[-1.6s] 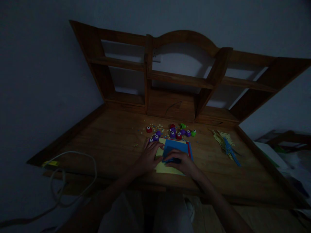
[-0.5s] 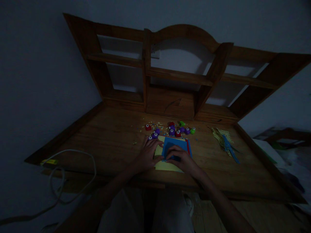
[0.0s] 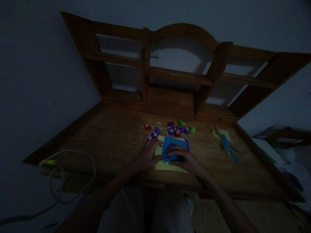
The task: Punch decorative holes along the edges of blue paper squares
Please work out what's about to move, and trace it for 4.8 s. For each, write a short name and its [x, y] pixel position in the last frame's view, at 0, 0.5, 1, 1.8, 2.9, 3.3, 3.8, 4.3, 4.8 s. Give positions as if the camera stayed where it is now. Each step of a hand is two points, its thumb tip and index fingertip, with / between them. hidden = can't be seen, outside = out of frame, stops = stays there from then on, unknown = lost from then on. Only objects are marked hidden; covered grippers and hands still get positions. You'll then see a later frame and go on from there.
punched blue paper strip: [170, 159] [170, 164] [169, 164] [173, 168] [180, 169] [187, 176] [192, 181] [196, 181] [220, 160]
left hand: [163, 156]/[164, 147] [163, 156]/[164, 147] [162, 156]/[164, 147] [162, 156]/[164, 147] [161, 164]/[174, 154] [161, 164]/[175, 154] [161, 163]/[176, 155] [162, 165]/[176, 156] [165, 172]/[179, 168]
right hand: [170, 164]/[167, 158] [173, 166]/[172, 165] [175, 165]/[174, 164] [180, 167]/[179, 167] [185, 169]/[184, 169] [184, 167]/[181, 162] [190, 171]/[189, 172] [195, 174]/[193, 174] [218, 162]/[216, 164]

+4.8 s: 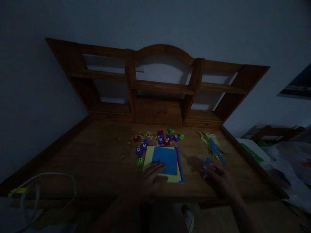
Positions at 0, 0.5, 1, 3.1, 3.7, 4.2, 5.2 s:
blue paper square: [164, 161] [163, 158] [166, 160] [163, 132] [160, 137] stops
punched blue paper strip: [207, 166] [217, 154] [219, 157] [213, 151] stops
left hand: [155, 184]/[168, 178] [152, 184]/[167, 171] [150, 172]/[153, 161] unknown
right hand: [205, 168]/[205, 170] [217, 167]/[215, 166] [220, 166]/[216, 166] [172, 133]/[172, 136] [171, 134]/[170, 138] [172, 134]/[172, 135] [172, 134]/[171, 135]

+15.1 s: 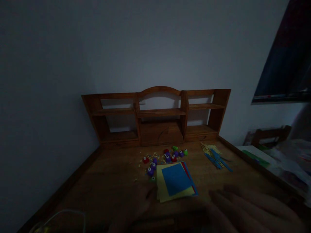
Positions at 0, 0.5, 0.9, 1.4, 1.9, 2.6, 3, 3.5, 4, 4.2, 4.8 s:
blue paper square: [176, 179] [176, 179] [176, 179] [176, 179] [176, 179] [177, 179] [178, 179] [178, 177] [174, 156] [174, 152] [176, 147]
red craft punch: [146, 159] [146, 159] [146, 159] [146, 159] [146, 159] [146, 159] [146, 159] [146, 159] [146, 159] [146, 159] [156, 155]
yellow-topped stack of colored paper: [171, 187] [171, 187] [165, 189] [166, 189] [167, 190] [172, 184] [176, 180] stops

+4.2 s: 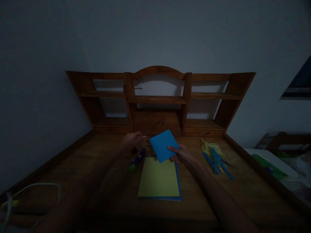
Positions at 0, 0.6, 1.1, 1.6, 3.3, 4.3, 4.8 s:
blue paper square: [165, 146] [168, 140] [172, 139] [173, 138] [165, 144] [166, 144] [165, 148]
red craft punch: [134, 150] [145, 146] [155, 143] [150, 141] [147, 142] [149, 143] [150, 145]
left hand: [146, 138]/[143, 141] [140, 136]/[138, 140] [153, 142]/[155, 142] [149, 139]/[152, 138] [149, 141]/[149, 144] [153, 145]/[152, 143] [155, 149]/[152, 146]
right hand: [169, 147]/[172, 156] [172, 143]/[174, 150] [172, 142]/[174, 147] [173, 142]/[174, 148] [168, 146]/[169, 153] [165, 148]/[167, 152] [166, 149]/[167, 153]

